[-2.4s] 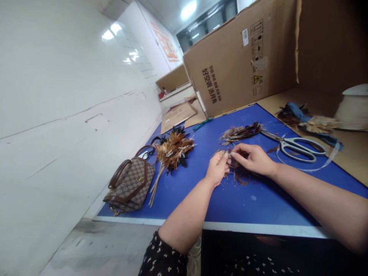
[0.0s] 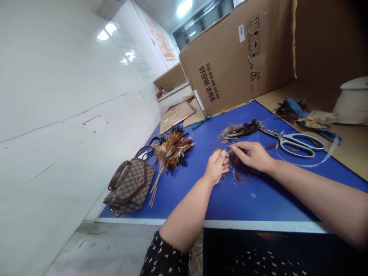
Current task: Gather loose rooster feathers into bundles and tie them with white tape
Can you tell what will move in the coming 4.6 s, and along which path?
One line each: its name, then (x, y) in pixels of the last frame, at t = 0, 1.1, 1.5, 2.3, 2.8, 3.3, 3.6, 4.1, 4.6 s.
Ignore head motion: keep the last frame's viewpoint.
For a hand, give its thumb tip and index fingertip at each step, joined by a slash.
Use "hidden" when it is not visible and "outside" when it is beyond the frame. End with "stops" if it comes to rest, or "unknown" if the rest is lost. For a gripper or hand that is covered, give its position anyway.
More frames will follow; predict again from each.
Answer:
small brown feather bundle: (225, 159) (226, 160) (226, 161) (227, 161) (227, 161) (227, 161) (227, 162) (229, 163) (229, 167)
left hand: (227, 150)/(226, 156) (229, 151)/(228, 158) (229, 151)/(228, 158) (229, 152)/(228, 158) (230, 152)/(229, 158) (230, 152)/(229, 158) (231, 153)/(229, 158) (233, 155)/(232, 161) (237, 157)/(234, 164)
right hand: (233, 149)/(231, 152) (238, 148)/(245, 153) (238, 149)/(244, 154) (240, 140)/(242, 158) (241, 141)/(235, 133) (241, 140)/(237, 129) (235, 146)/(228, 141) (231, 156)/(223, 152) (230, 158)/(223, 155)

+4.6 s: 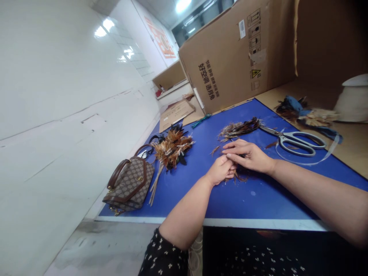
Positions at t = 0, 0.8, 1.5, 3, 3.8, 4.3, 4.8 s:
small brown feather bundle: (229, 166) (228, 158) (229, 157) (229, 159) (226, 160) (225, 158) (218, 157)
left hand: (237, 156)/(234, 162) (227, 149)/(228, 156) (226, 150)/(230, 152) (222, 149)/(225, 151) (224, 149)/(224, 150) (221, 147)/(223, 150) (213, 144)/(216, 148)
right hand: (230, 156)/(223, 153) (232, 151)/(223, 144) (230, 152)/(223, 140) (275, 144)/(272, 143) (233, 159)/(222, 160) (237, 151)/(228, 150) (246, 141)/(250, 141)

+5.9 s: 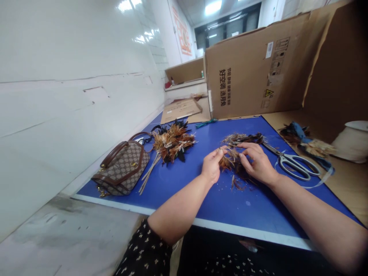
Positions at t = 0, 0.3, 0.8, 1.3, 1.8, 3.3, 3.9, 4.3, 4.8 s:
small brown feather bundle: (227, 161) (224, 161) (229, 164) (229, 164) (228, 163) (222, 162) (226, 161) (226, 163) (232, 168)
left hand: (224, 150)/(226, 152) (222, 149)/(224, 150) (230, 154)/(233, 155) (229, 153)/(231, 154) (227, 152)/(228, 155) (222, 148)/(223, 152) (226, 151)/(229, 154) (226, 151)/(228, 156) (234, 157)/(234, 166)
right hand: (241, 156)/(242, 158) (241, 155)/(243, 158) (236, 160)/(234, 157) (234, 160)/(234, 166) (233, 161)/(236, 169) (247, 151)/(248, 154) (231, 160)/(232, 164) (232, 159)/(232, 157) (235, 156)/(235, 159)

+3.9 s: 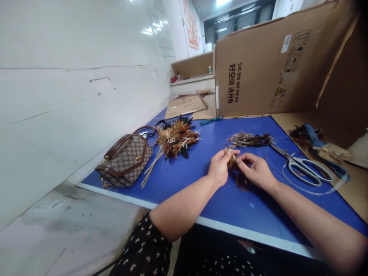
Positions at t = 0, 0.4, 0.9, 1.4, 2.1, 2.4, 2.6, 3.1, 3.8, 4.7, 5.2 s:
small brown feather bundle: (232, 161) (232, 163) (238, 168) (238, 170) (234, 164) (236, 160) (225, 154) (221, 151) (233, 179) (233, 170) (233, 170)
left hand: (233, 150)/(235, 153) (233, 150)/(233, 156) (240, 157)/(239, 166) (240, 156)/(239, 165) (233, 150)/(235, 158) (231, 147)/(232, 153) (219, 139)/(220, 145) (218, 140)/(219, 145) (248, 168)/(246, 174) (238, 156)/(240, 166) (238, 154)/(241, 167)
right hand: (236, 159)/(238, 164) (238, 159)/(238, 156) (242, 156)/(241, 159) (240, 161)/(233, 155) (239, 162)/(236, 149) (238, 162)/(233, 158) (247, 154)/(246, 159) (242, 173)/(235, 169) (246, 168)/(236, 162) (243, 164)/(234, 154) (244, 167)/(235, 155)

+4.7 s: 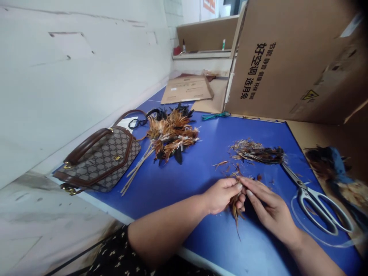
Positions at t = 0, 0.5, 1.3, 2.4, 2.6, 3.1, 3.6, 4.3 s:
small brown feather bundle: (235, 201) (235, 201) (233, 202) (232, 187) (231, 184) (233, 185) (237, 194) (224, 182)
bunch of dark rooster feathers: (259, 153) (259, 153) (259, 153) (251, 180) (252, 185) (244, 198) (250, 209) (245, 190)
left hand: (245, 185)/(243, 192) (247, 185)/(245, 197) (245, 183)/(242, 195) (232, 171)/(236, 181) (232, 169)/(236, 176) (236, 171)/(239, 177) (242, 178)/(242, 184) (226, 165)/(226, 174)
right hand: (249, 194)/(241, 181) (250, 197)/(241, 181) (249, 176)/(241, 166) (251, 169)/(252, 170) (249, 168)/(251, 171) (253, 170)/(254, 171) (253, 163)/(255, 168) (237, 186)/(243, 192)

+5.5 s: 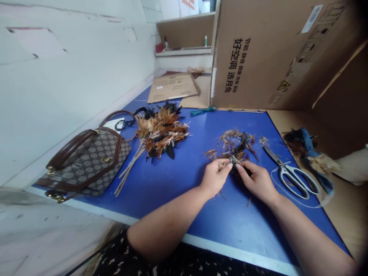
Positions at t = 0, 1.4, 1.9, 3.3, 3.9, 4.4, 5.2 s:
small brown feather bundle: hidden (219, 175) (220, 175) (219, 174) (219, 173) (205, 161) (223, 191)
right hand: (237, 167)/(234, 170) (241, 165)/(239, 166) (236, 171)/(231, 171) (234, 171)/(233, 175) (234, 172)/(232, 174) (248, 163)/(248, 165) (239, 172)/(235, 171)

